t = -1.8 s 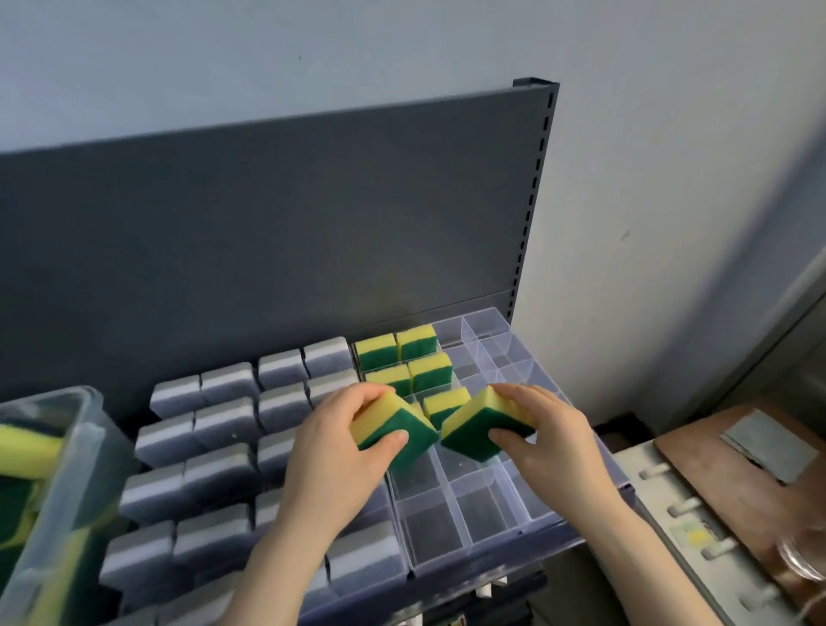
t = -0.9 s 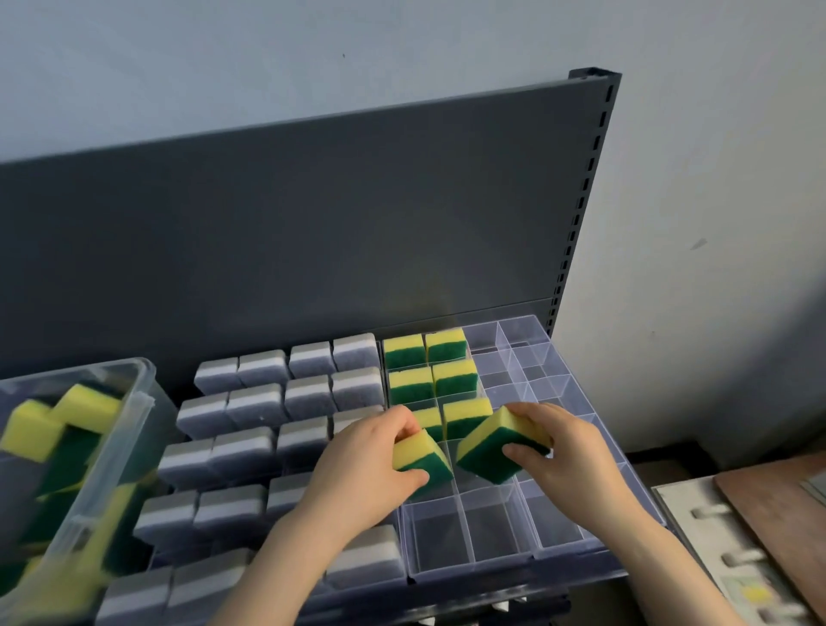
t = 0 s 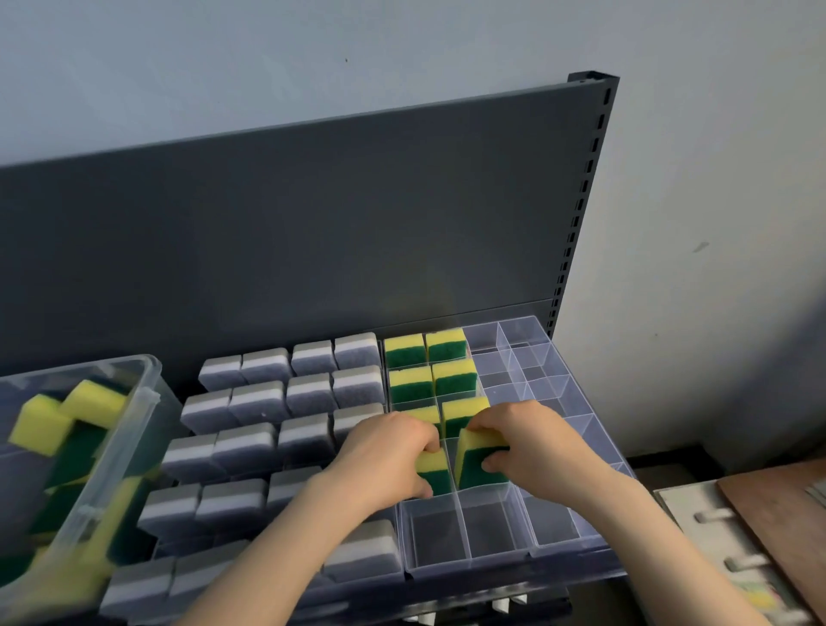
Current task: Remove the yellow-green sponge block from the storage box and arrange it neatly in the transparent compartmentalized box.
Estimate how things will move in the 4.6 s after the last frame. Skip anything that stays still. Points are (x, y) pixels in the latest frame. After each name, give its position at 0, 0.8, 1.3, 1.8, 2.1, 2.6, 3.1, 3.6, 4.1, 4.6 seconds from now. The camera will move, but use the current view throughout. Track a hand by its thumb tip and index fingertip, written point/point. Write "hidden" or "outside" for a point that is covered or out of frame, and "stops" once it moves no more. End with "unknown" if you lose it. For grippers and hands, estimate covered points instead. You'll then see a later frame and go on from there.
yellow-green sponge: (41, 425) (41, 425) (41, 425) (41, 425) (41, 425) (41, 425) (41, 425) (55, 428) (18, 488) (38, 484)
yellow-green sponge: (95, 403) (95, 403) (95, 403) (95, 403) (95, 403) (95, 403) (72, 408) (128, 418) (62, 437) (107, 472)
left hand: (437, 481)/(439, 437) (443, 492)/(445, 447) (407, 451)/(403, 409) outside outside outside outside (10, 438)/(39, 395) outside (4, 485)/(14, 449)
right hand: (482, 453)/(465, 426) (485, 475)/(462, 462) (469, 437)/(446, 393) (222, 509)/(205, 450) outside outside (11, 419)/(10, 419) (85, 415)/(81, 403) (10, 445)/outside (31, 474)/(44, 435)

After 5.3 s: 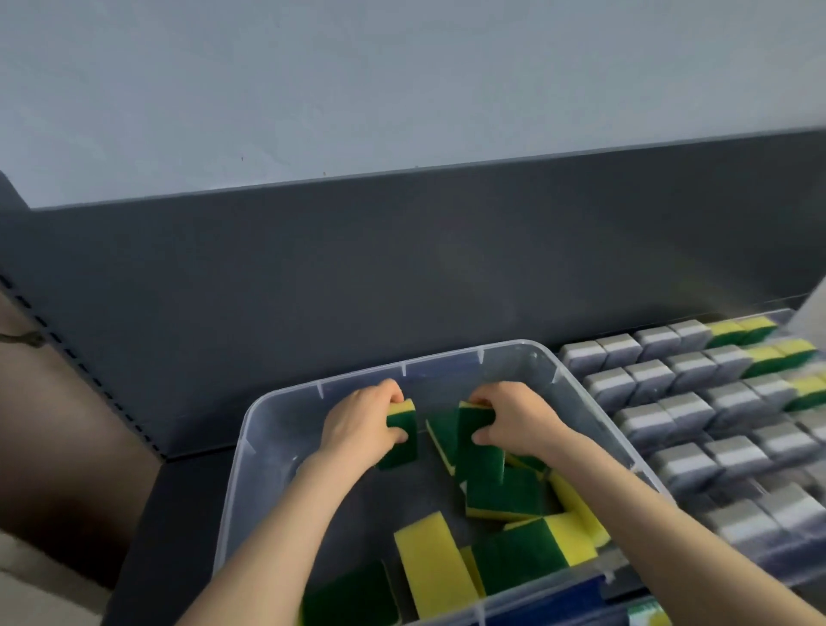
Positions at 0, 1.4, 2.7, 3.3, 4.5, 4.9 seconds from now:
yellow-green sponge: (399, 434) outside outside outside outside outside
yellow-green sponge: (479, 441) outside outside outside outside outside
left hand: (405, 426)/(398, 396) outside outside outside outside outside
right hand: (471, 435)/(469, 406) outside outside outside outside outside

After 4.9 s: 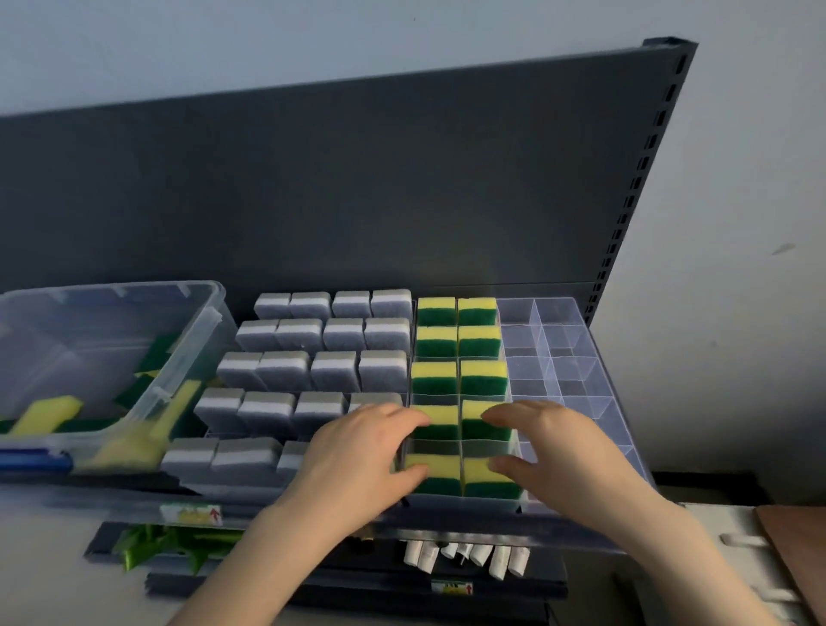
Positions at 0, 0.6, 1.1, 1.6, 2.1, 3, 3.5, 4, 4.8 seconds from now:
yellow-green sponge: (157, 355) (157, 355) (157, 355) (157, 355) (157, 355) (135, 371) (127, 374) (75, 313) (45, 348)
yellow-green sponge: (179, 370) (179, 370) (179, 370) (179, 370) (179, 370) (180, 378) (165, 355) (106, 316) (51, 406)
left hand: (442, 455)/(446, 395) (135, 468)/(130, 437) outside outside (120, 343)/(139, 322) (126, 366)/(154, 336) (120, 371)/(139, 339) (64, 306)/(72, 281) (31, 366)/(20, 325)
right hand: (478, 453)/(469, 396) (297, 444)/(289, 419) (0, 424)/outside (49, 358)/(50, 333) (146, 344)/(150, 335) (189, 371)/(186, 359) (175, 353)/(174, 335) (115, 314)/(130, 284) (52, 411)/(80, 367)

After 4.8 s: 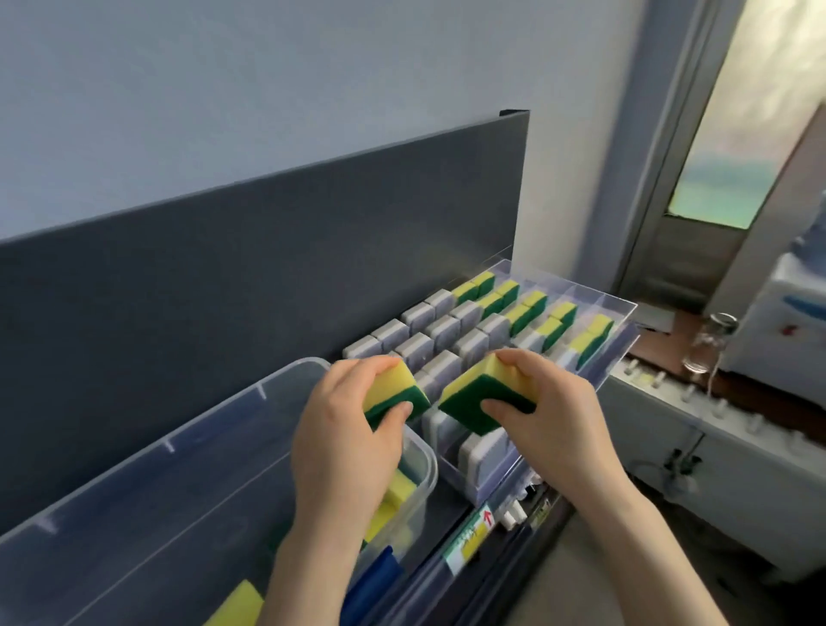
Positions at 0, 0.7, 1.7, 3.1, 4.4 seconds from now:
yellow-green sponge: (394, 394) (652, 342) (602, 233) (516, 248) (519, 256)
yellow-green sponge: (487, 394) (731, 354) (647, 249) (530, 241) (524, 253)
left hand: (408, 408)/(401, 363) (649, 354)/(641, 315) (592, 244)/(589, 221) (509, 254)/(501, 246) (519, 270)/(498, 247)
right hand: (486, 400)/(490, 347) (730, 365)/(725, 320) (646, 257)/(641, 231) (532, 247)/(526, 235) (526, 260)/(502, 248)

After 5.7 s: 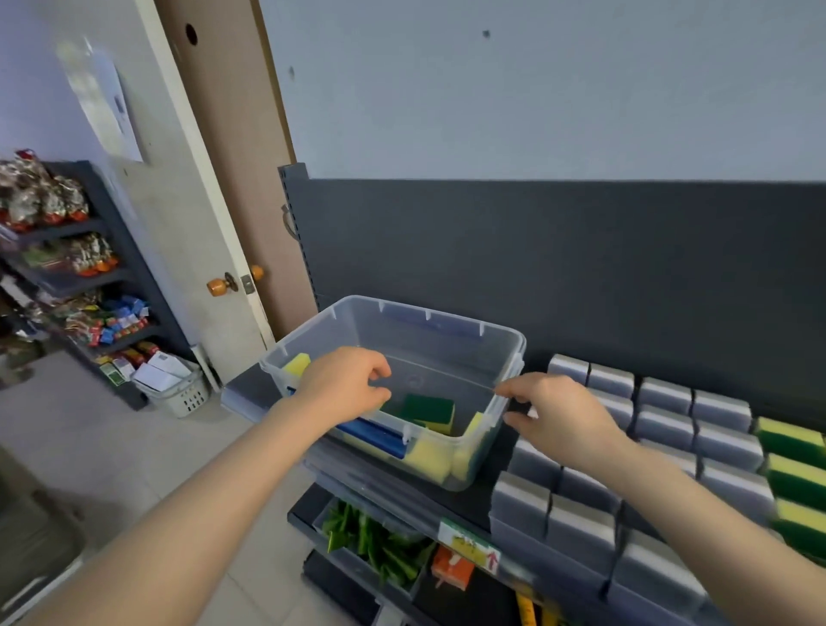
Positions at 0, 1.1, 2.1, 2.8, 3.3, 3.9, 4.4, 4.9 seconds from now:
yellow-green sponge: hidden (360, 400) (378, 344) (459, 294) (615, 376) outside outside outside
yellow-green sponge: (427, 413) (426, 413) (442, 355) (494, 345) (707, 484) outside outside outside
left hand: (391, 386)/(389, 366) (393, 407)/(370, 391) (405, 331)/(413, 310) (469, 306)/(482, 285) (619, 385)/(647, 357) outside outside outside
right hand: (508, 407)/(492, 380) (413, 420)/(410, 400) (440, 352)/(452, 337) (498, 348)/(525, 334) (706, 476)/(773, 451) outside outside outside

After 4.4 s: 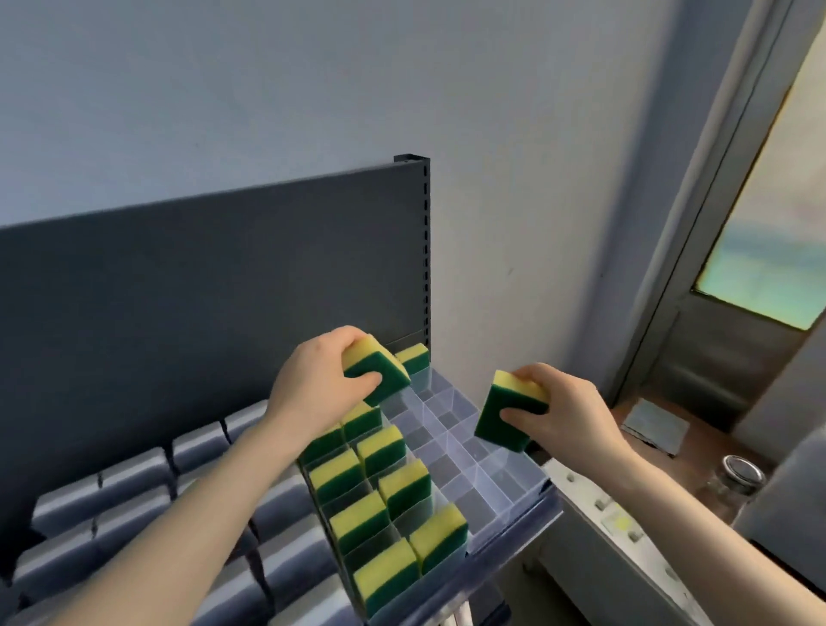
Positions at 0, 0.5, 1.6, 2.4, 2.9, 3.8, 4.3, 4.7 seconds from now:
yellow-green sponge: (376, 368) (379, 351) (411, 377) (411, 389) (419, 378) (422, 382) hidden hidden
yellow-green sponge: (510, 410) (462, 357) (440, 362) (429, 381) (441, 368) (443, 372) hidden hidden
left hand: (378, 370)/(371, 342) (377, 359)/(366, 343) (411, 388)/(401, 362) (411, 403)/(402, 376) (421, 384)/(396, 352) (128, 586)/(84, 561) outside outside
right hand: (504, 414)/(510, 377) (463, 361)/(464, 337) (446, 366)/(430, 358) (437, 383)/(424, 383) (437, 378)/(412, 360) (242, 469)/(198, 458) outside outside

